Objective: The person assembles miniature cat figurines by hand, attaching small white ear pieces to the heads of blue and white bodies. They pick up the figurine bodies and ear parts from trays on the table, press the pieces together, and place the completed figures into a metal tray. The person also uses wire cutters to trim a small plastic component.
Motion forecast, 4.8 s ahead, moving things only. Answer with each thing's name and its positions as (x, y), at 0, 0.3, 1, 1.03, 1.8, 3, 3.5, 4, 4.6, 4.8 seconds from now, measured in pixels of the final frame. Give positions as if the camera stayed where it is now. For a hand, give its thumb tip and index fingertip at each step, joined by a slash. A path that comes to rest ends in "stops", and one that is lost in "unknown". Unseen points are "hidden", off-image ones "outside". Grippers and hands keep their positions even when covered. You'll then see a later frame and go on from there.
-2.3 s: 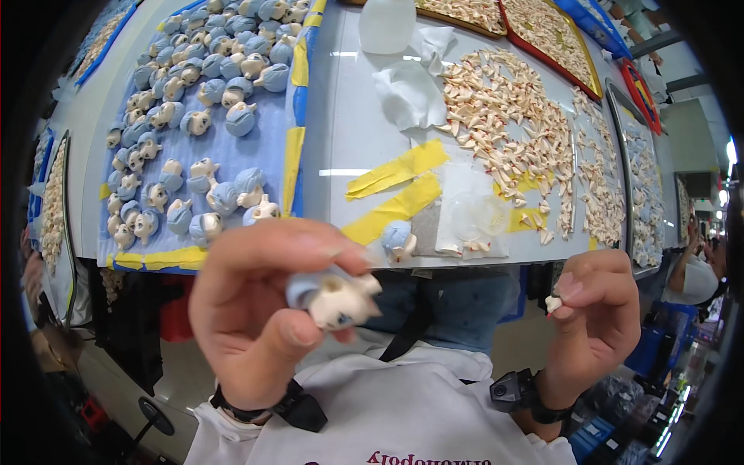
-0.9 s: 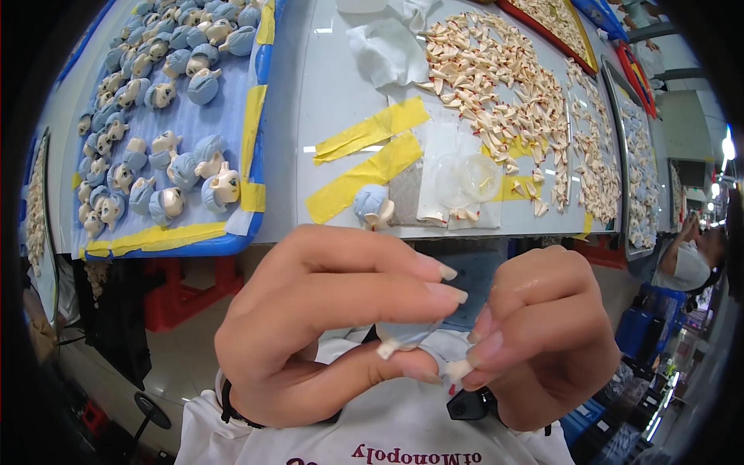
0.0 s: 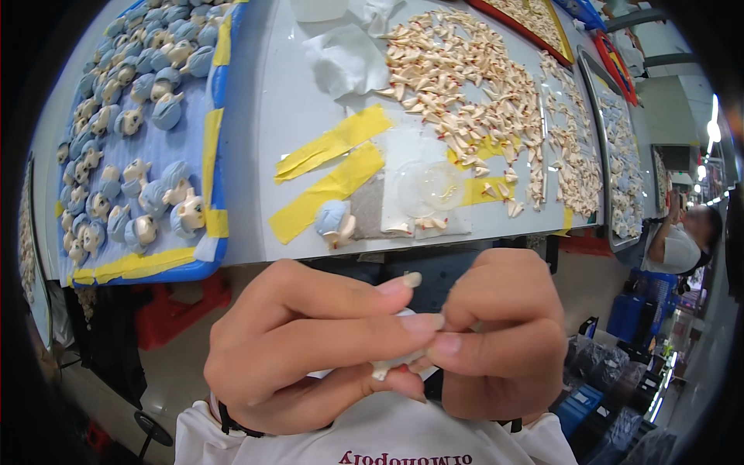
blue and white figurine head: (398, 346) (342, 326) (370, 338) (369, 338) (380, 325) (383, 307) (380, 310) (382, 314) (630, 204) hidden
small white ear piece: (421, 358) (365, 332) (389, 348) (388, 347) (390, 338) hidden (346, 312) (352, 322) hidden hidden
small white ear piece: hidden hidden (552, 191) (542, 186) (462, 204) (479, 279) (447, 312) (416, 317) hidden hidden
left hand: (420, 389)/(404, 328) (385, 359)/(364, 300) (393, 370)/(385, 314) (393, 370)/(383, 314) (395, 372)/(386, 294) (387, 382)/(362, 326) (390, 391)/(368, 263) (403, 385)/(372, 280) (326, 270)/(322, 231) (313, 265)/(322, 239)
right hand: (421, 342)/(434, 353) (555, 207)/(567, 193) (552, 198)/(563, 182) (546, 195)/(558, 179) (483, 204)/(496, 197) (486, 293)/(498, 269) (439, 320)/(473, 302) (445, 310)/(426, 311) (625, 205)/(635, 185) (645, 214)/(659, 197)

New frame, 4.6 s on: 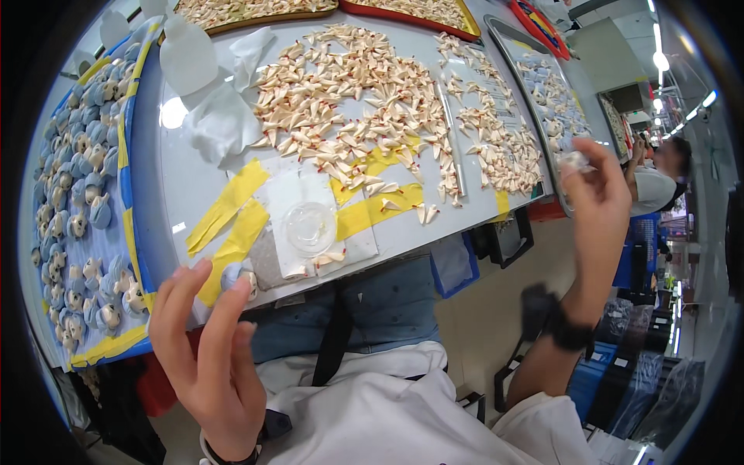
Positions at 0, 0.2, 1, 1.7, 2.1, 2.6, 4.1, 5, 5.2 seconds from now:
blue and white figurine head: (238, 280) (235, 281) (270, 323) (300, 339) (319, 341) (308, 349) (302, 352) (259, 365) (190, 369)
small white ear piece: (431, 214) (431, 214) (420, 217) (458, 214) (337, 226) (300, 239) (302, 352) (278, 374) (207, 381)
left hand: (249, 321)/(231, 291) (246, 316)/(242, 293) (291, 364)/(237, 294) (340, 378)/(299, 315) (343, 395)/(324, 351) (332, 395)/(312, 334) (329, 406)/(289, 320) (293, 395)/(242, 340) (218, 404)/(173, 348)
right hand: (566, 168)/(575, 143) (596, 170)/(608, 147) (449, 219)/(444, 204) (481, 213)/(487, 193) (391, 213)/(384, 203) (359, 224)/(347, 213) (331, 339)/(336, 333) (359, 350)/(345, 341) (348, 98)/(347, 68)

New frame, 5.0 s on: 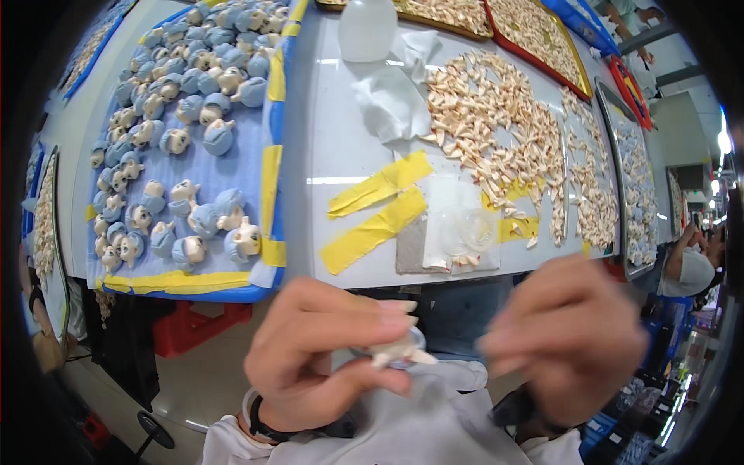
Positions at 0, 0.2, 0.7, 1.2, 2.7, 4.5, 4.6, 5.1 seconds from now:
blue and white figurine head: (395, 346) (314, 339) (304, 336) (324, 329) (297, 402) (448, 375) (506, 340) hidden
small white ear piece: (423, 357) (339, 354) (334, 347) (357, 346) (338, 407) hidden hidden hidden
small crumpled white tissue: (416, 52) (416, 52) (432, 54) (445, 56) (385, 308) (446, 35) stops
left hand: (412, 380)/(387, 319) (333, 380)/(297, 312) (326, 373)/(293, 310) (342, 371)/(312, 286) (328, 449)/(277, 357) (375, 461)/(342, 294) (384, 449)/(347, 288) (291, 351)/(280, 313)
right hand: (499, 344)/(506, 332) (531, 136)/(530, 109) (405, 99)/(408, 80) (455, 41)/(464, 32) (407, 368)/(378, 359) (466, 374)/(464, 354) (525, 345)/(529, 322) (642, 213)/(647, 189)

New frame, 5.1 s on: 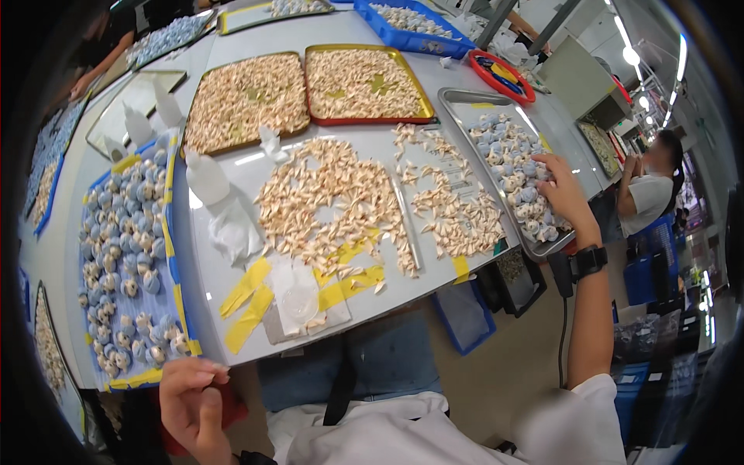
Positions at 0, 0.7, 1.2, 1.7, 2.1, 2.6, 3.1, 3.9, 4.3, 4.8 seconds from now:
left hand: (209, 396)/(201, 377) (205, 367)/(207, 358) (177, 369)/(179, 361) (145, 366)/(149, 356) (151, 362)/(150, 348) (146, 386)/(144, 372) (134, 385)/(122, 361) (155, 309)/(144, 276) (171, 319)/(139, 285) unknown
right hand: (541, 186)/(537, 161) (515, 181)/(519, 158) (518, 183)/(515, 155) (497, 147)/(492, 128) (489, 161)/(485, 134) (497, 156)/(492, 128) (503, 173)/(494, 146) (491, 271)/(467, 233) (503, 239)/(485, 208) (529, 178)/(532, 155)

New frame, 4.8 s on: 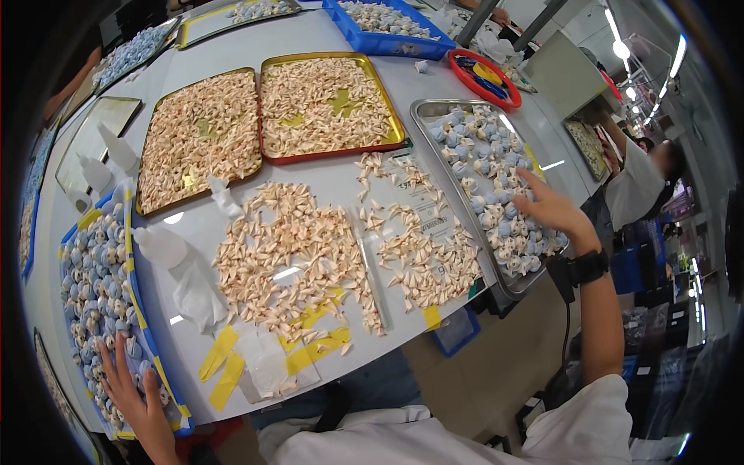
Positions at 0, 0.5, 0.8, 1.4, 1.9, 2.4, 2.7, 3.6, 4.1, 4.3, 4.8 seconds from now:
large white tissue: (199, 296) (199, 296) (199, 296) (199, 296) (199, 296) (199, 296) (199, 296) (199, 296) (199, 296) (199, 296) (194, 316)
right hand: (512, 200)/(517, 171) (515, 158)/(516, 139) (499, 179)/(500, 152) (511, 228)/(514, 193) (509, 220)/(512, 185) (470, 343)/(465, 298) (448, 354)/(440, 321) (356, 385)/(344, 375) (362, 382)/(348, 374) (365, 385)/(352, 378) (380, 380)/(372, 374)

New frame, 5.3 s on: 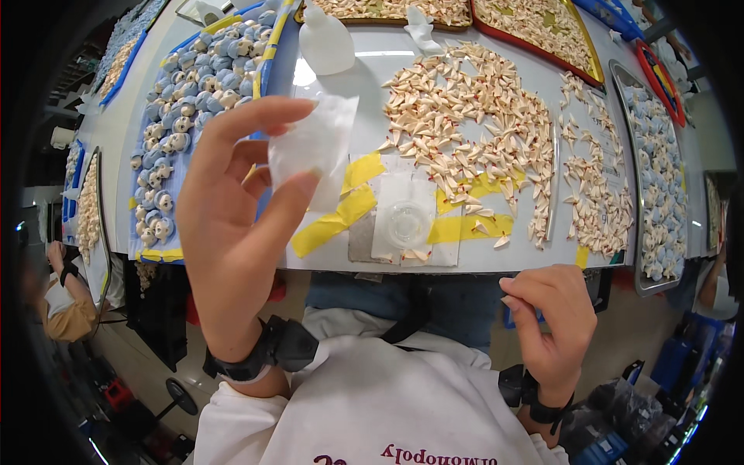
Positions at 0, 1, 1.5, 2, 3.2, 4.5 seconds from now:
large white tissue: (312, 151) (321, 169) (304, 147) stops
left hand: (305, 189)/(288, 109) (302, 182)/(292, 121) (271, 186)/(286, 153) (266, 218)/(279, 178) (301, 275)/(290, 266) (406, 371)/(431, 365)
right hand: (511, 301)/(515, 285) (500, 302)/(502, 286) (507, 302)/(510, 286) (659, 254)/(662, 240) unknown

